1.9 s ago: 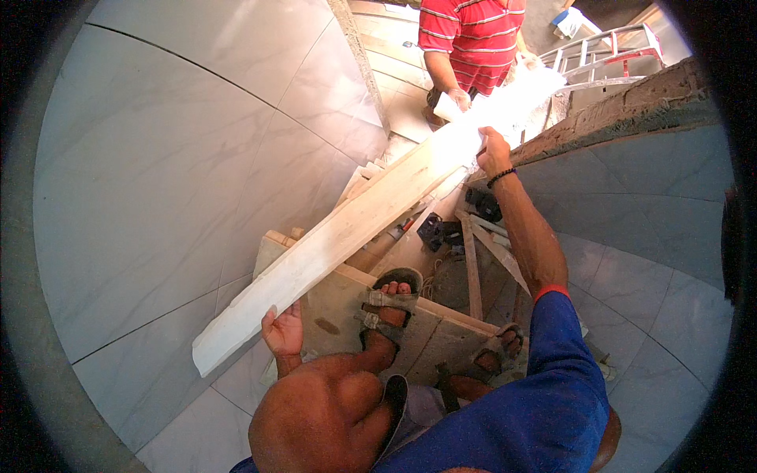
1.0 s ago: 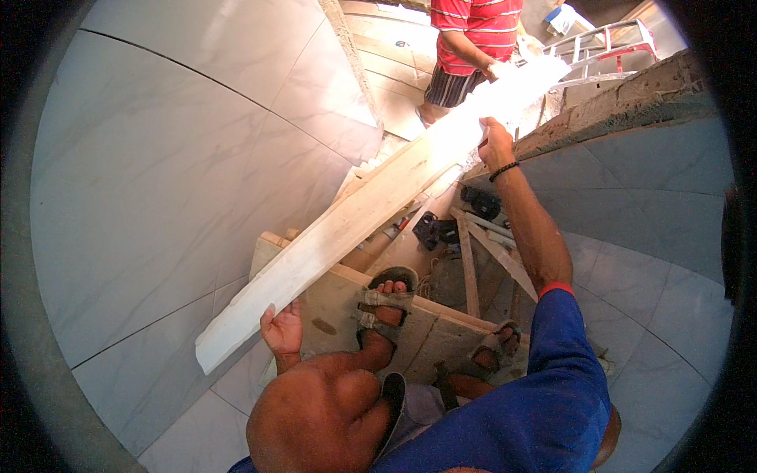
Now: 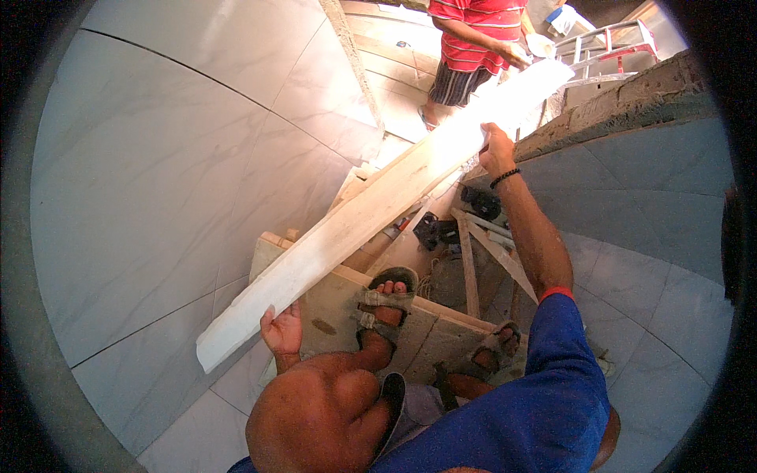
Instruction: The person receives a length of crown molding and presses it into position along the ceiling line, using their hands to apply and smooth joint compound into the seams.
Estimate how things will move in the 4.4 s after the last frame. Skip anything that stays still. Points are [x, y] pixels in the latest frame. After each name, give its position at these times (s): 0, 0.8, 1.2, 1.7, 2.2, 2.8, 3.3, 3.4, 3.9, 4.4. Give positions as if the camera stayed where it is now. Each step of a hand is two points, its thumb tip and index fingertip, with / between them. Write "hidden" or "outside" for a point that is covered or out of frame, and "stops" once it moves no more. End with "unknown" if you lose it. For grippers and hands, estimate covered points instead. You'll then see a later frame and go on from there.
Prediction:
long white crown molding: [382, 199] [376, 205] [376, 206] [377, 203] [378, 202] [377, 204] [356, 213] [347, 218] [290, 247] [272, 226]
left hand: [268, 311]/[266, 289] [266, 317]/[264, 297] [266, 318]/[264, 298] [266, 317]/[264, 297] [264, 314]/[263, 296] [263, 316]/[261, 296] [250, 329]/[244, 305] [247, 332]/[240, 307] [237, 343]/[206, 309] [245, 315]/[138, 252]
right hand: [482, 122]/[483, 123] [472, 126]/[472, 128] [470, 126]/[470, 128] [470, 124]/[471, 125] [473, 124]/[474, 125] [472, 126]/[475, 128] [471, 123]/[468, 122] [472, 122]/[468, 121] [471, 125]/[466, 128] [462, 136]/[453, 136]

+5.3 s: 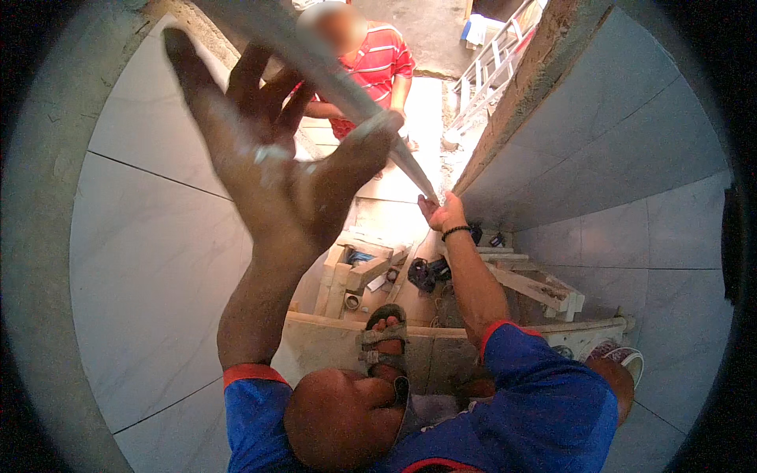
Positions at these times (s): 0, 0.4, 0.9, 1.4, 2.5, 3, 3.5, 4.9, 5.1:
long white crown molding: [331, 80] [524, 35] [561, 59] [608, 57] [606, 136] [618, 157] [634, 145] hidden hidden
left hand: [382, 118]/[190, 36] [571, 47]/outside [541, 119]/outside [605, 125]/outside [429, 191]/[429, 210] [424, 197]/[445, 204] [428, 178]/[439, 178] [453, 57]/[453, 66] [468, 48]/[462, 58]
right hand: [450, 191]/[426, 197] [534, 180]/[525, 192] [564, 39]/outside [640, 36]/[583, 5] unknown

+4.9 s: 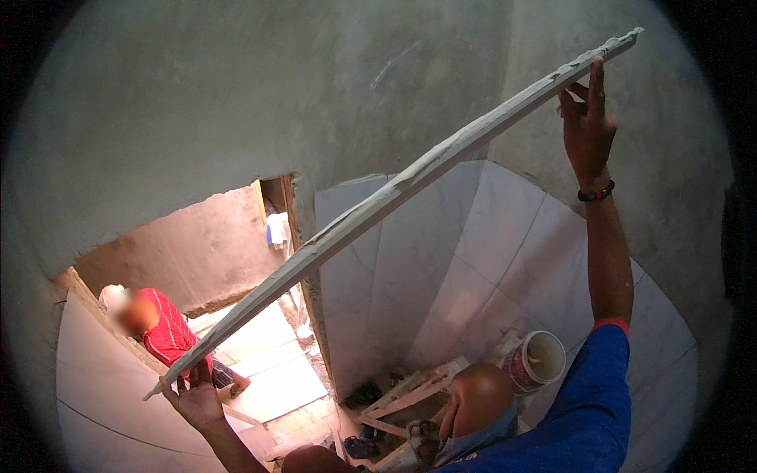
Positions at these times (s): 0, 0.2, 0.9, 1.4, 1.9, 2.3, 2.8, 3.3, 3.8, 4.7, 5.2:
long white crown molding: [396, 192] [402, 193] [242, 252] outside outside outside outside outside outside outside outside
left hand: [160, 379]/[177, 365] [157, 378]/[173, 364] [112, 340]/[134, 322] [19, 238]/[55, 203] unknown
right hand: [560, 90]/[592, 60] [566, 101]/[596, 75] [574, 89]/[566, 66] [597, 30]/[595, 31] [591, 23]/[593, 31] [584, 15]/[586, 27] outside/[578, 17] [584, 34]/[575, 36] [574, 5]/[578, 19] [540, 20]/[534, 27] [525, 11]/[519, 12]

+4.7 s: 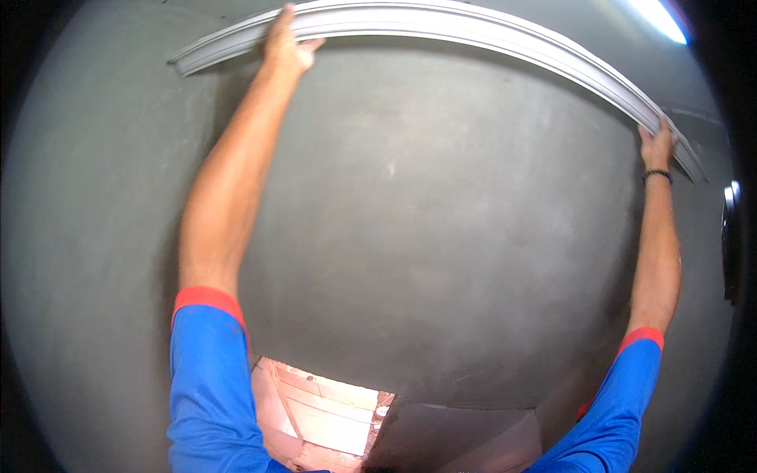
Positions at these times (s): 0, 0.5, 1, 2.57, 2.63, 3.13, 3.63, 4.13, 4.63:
long white crown molding: [485, 30] [454, 16] [459, 17] [504, 29] [493, 33] [477, 20] [462, 21] [472, 29] [468, 25]
left hand: [267, 10]/[258, 21] outside/[260, 18] outside/[288, 8] outside/[305, 44] [308, 4]/[300, 52] [332, 52]/[316, 10] [326, 26]/[289, 16] [346, 23]/[308, 14] [344, 25]/[304, 13]
right hand: [635, 97]/[637, 110] [627, 92]/[627, 97] [625, 92]/[630, 103] [613, 78]/[626, 94] [605, 79]/[619, 96] [591, 86]/[603, 71] [602, 78]/[616, 95] [605, 78]/[611, 89] [596, 71]/[602, 76]

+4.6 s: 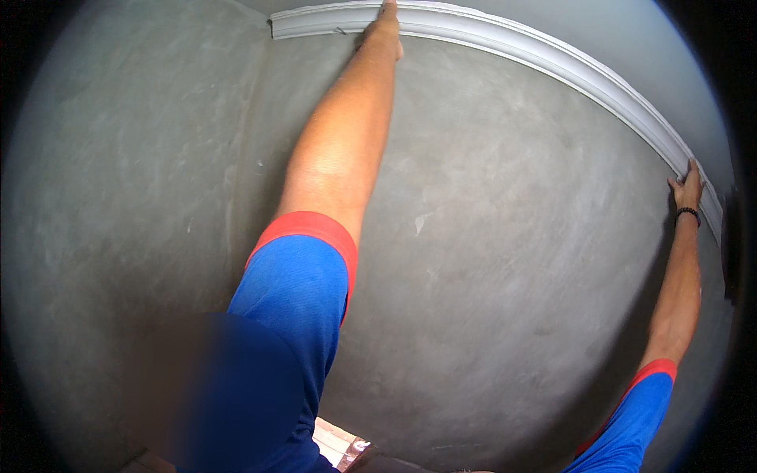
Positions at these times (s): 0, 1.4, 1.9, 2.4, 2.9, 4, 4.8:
long white crown molding: [561, 60] [555, 65] [553, 59] [553, 60] [555, 59] [538, 52] [568, 66]
left hand: [416, 27]/[377, 7] [378, 1]/[368, 36] [381, 5]/[362, 33] [396, 11]/[366, 30] [405, 18]/[370, 30] [403, 22]/[367, 30] [446, 38]/[411, 34]
right hand: [687, 155]/[691, 164] [679, 148]/[693, 178] [688, 145]/[691, 159] [676, 156]/[698, 169] [675, 139]/[703, 172] [543, 72]/[542, 45] [510, 71]/[512, 47]

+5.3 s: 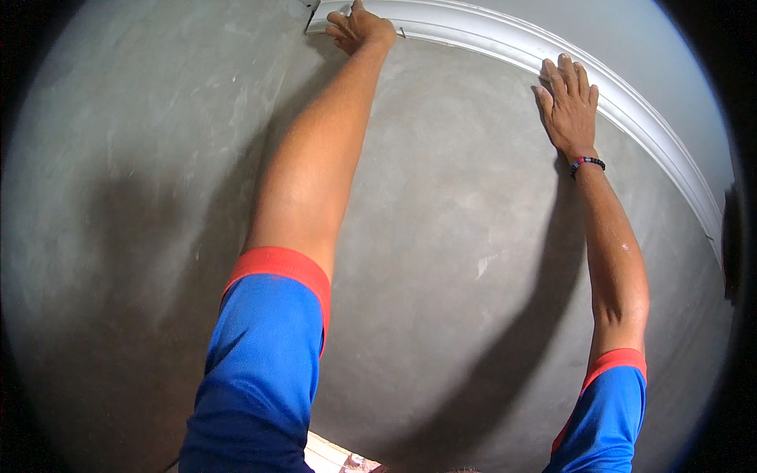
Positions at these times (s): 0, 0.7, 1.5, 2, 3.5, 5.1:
left hand: [378, 17]/[346, 8] [383, 36]/[378, 9] [365, 24]/outside [370, 27]/outside [525, 75]/[516, 46] unknown
right hand: [540, 88]/[547, 61] [548, 93]/[550, 68] [546, 92]/[549, 66] [546, 93]/[551, 66] [612, 129]/[627, 113] unknown

